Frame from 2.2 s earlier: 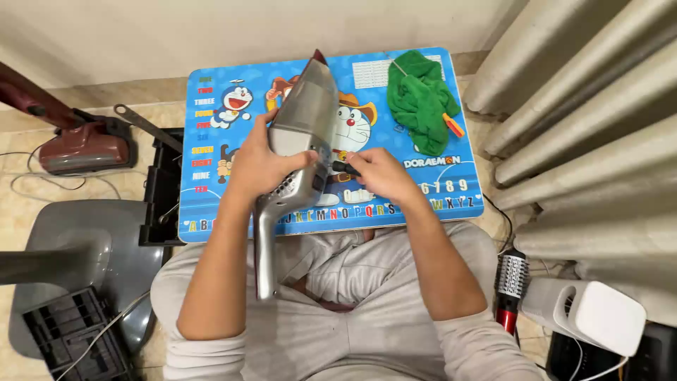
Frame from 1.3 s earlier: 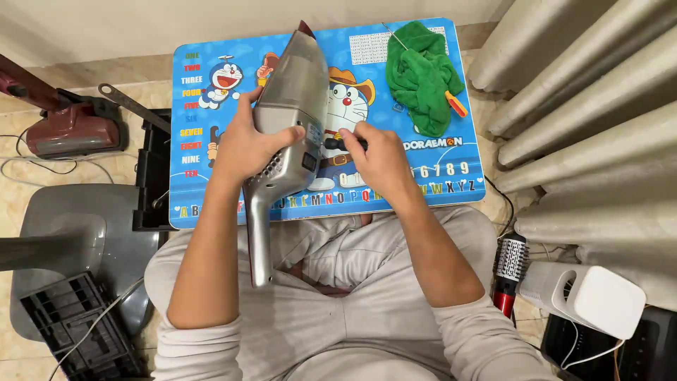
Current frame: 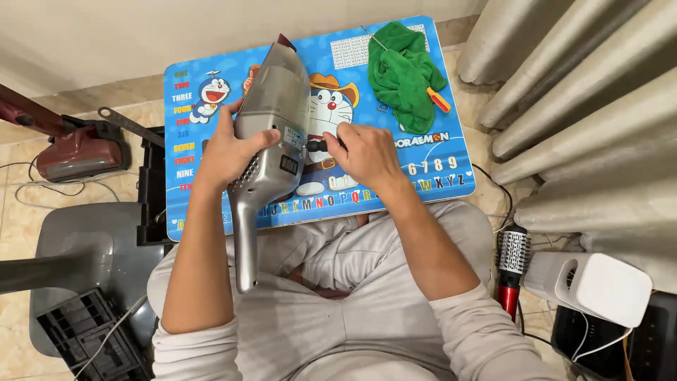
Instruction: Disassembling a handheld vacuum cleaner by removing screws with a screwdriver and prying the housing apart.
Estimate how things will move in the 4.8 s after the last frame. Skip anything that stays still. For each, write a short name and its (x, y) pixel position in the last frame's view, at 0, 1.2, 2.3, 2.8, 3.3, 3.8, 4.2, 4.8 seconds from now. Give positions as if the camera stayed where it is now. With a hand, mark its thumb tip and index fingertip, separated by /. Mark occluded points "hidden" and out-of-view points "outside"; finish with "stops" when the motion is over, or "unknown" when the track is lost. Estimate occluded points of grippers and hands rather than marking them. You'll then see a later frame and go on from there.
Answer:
right hand: (324, 131)/(347, 146) (331, 143)/(346, 138) (320, 152)/(316, 145) (322, 153)/(317, 147) (322, 149)/(319, 145) (324, 158)/(322, 142) (331, 142)/(330, 131) (324, 146)/(333, 134)

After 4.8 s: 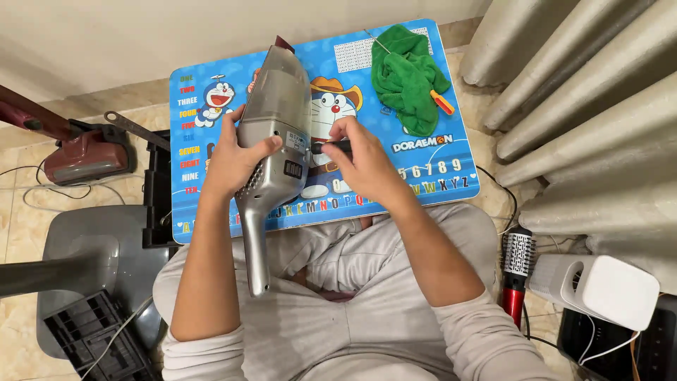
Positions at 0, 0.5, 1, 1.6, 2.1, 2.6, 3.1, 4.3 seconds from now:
right hand: (324, 147)/(333, 135) (332, 156)/(328, 136) (332, 156)/(323, 129) (332, 151)/(320, 130) (334, 147)/(329, 118) (330, 154)/(321, 128) (336, 145)/(329, 134) (333, 147)/(331, 145)

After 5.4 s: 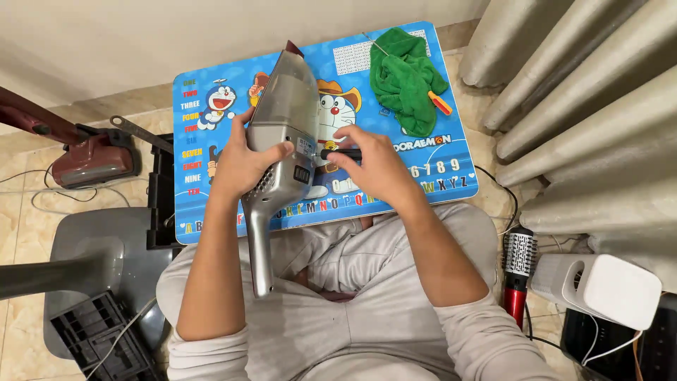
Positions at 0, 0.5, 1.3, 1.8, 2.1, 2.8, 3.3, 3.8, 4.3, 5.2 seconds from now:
right hand: (332, 157)/(334, 138) (337, 165)/(332, 141) (356, 147)/(351, 154) (348, 151)/(348, 149) (346, 166)/(336, 144) (364, 173)/(359, 139) (352, 170)/(347, 146) (347, 168)/(338, 148) (339, 165)/(334, 140) (348, 173)/(343, 139)

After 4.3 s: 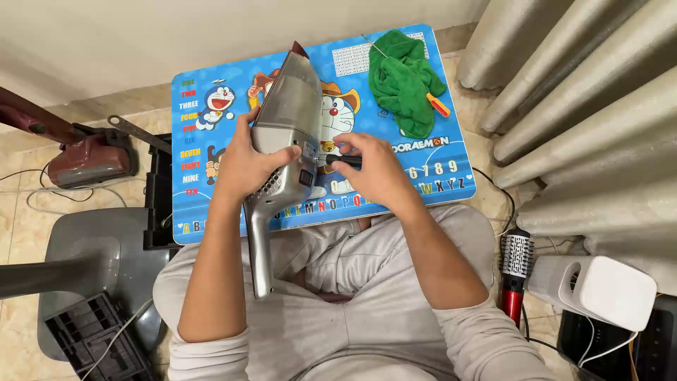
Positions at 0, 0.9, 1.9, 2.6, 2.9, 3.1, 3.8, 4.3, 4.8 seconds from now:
black-handled screwdriver: (340, 159) (340, 159) (341, 158) (340, 159) (340, 159) (338, 158) (342, 161) (349, 162) (389, 146)
right hand: (339, 165)/(333, 141) (348, 173)/(342, 139) (348, 165)/(357, 130) (349, 167)/(350, 130) (348, 163)/(354, 135) (349, 156)/(341, 145) (348, 163)/(344, 157) (360, 173)/(352, 165) (401, 160)/(398, 149)

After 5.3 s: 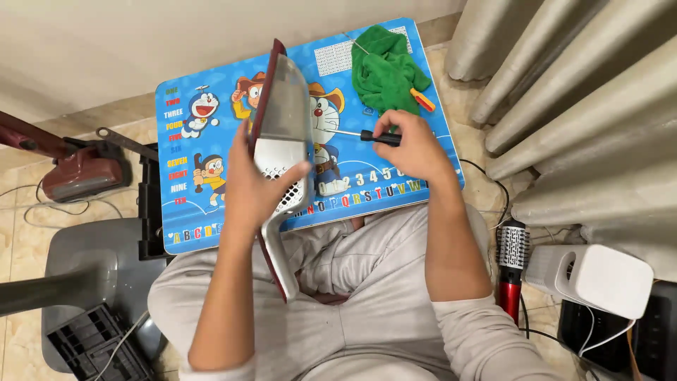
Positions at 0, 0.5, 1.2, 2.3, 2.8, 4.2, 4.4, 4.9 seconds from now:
red and silver handheld vacuum: (281, 157) (283, 151) (258, 138) (268, 142) (271, 144) (273, 143) (267, 141) (282, 140)
black-handled screwdriver: (368, 135) (364, 113) (360, 119) (366, 122) (366, 122) (370, 120) stops
left hand: (310, 162)/(246, 119) (292, 227)/(291, 221) (279, 219)/(271, 208) (283, 235)/(274, 219) (284, 235)/(277, 222) (287, 236)/(278, 220) (284, 236)/(279, 219) (297, 233)/(290, 216)
right hand: (381, 150)/(377, 139) (368, 129)/(372, 117) (367, 132)/(369, 123) (371, 134)/(372, 120) (371, 135)/(371, 121) (383, 124)/(371, 115) (382, 123)/(371, 116) (379, 120)/(371, 116)

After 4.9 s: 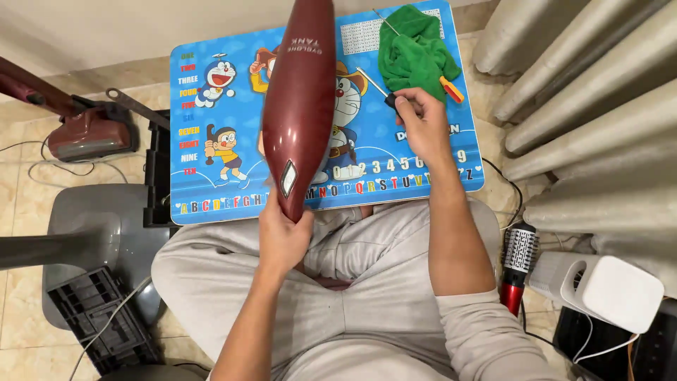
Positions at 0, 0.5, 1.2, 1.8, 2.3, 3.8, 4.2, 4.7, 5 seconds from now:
red and silver handheld vacuum: (298, 114) (310, 115) (182, 116) (174, 147) (210, 137) (231, 122) (231, 124) (236, 124) (229, 128)
black-handled screwdriver: (390, 99) (394, 99) (409, 92) (277, 152) (318, 138) (309, 132) (325, 126) (363, 112) (353, 117)
left hand: (306, 212)/(300, 194) (313, 212)/(307, 196) (231, 214)/(215, 199) (210, 233)/(202, 221) (244, 223)/(236, 221) (261, 218)/(254, 203) (260, 217)/(255, 204) (269, 214)/(260, 204) (268, 212)/(260, 206)
right hand: (401, 102)/(392, 98) (390, 103)/(391, 101) (388, 101)/(401, 114) (300, 153)/(282, 140) (318, 147)/(316, 137) (312, 145)/(310, 128) (324, 139)/(326, 132) (349, 137)/(360, 133) (348, 138)/(349, 135)

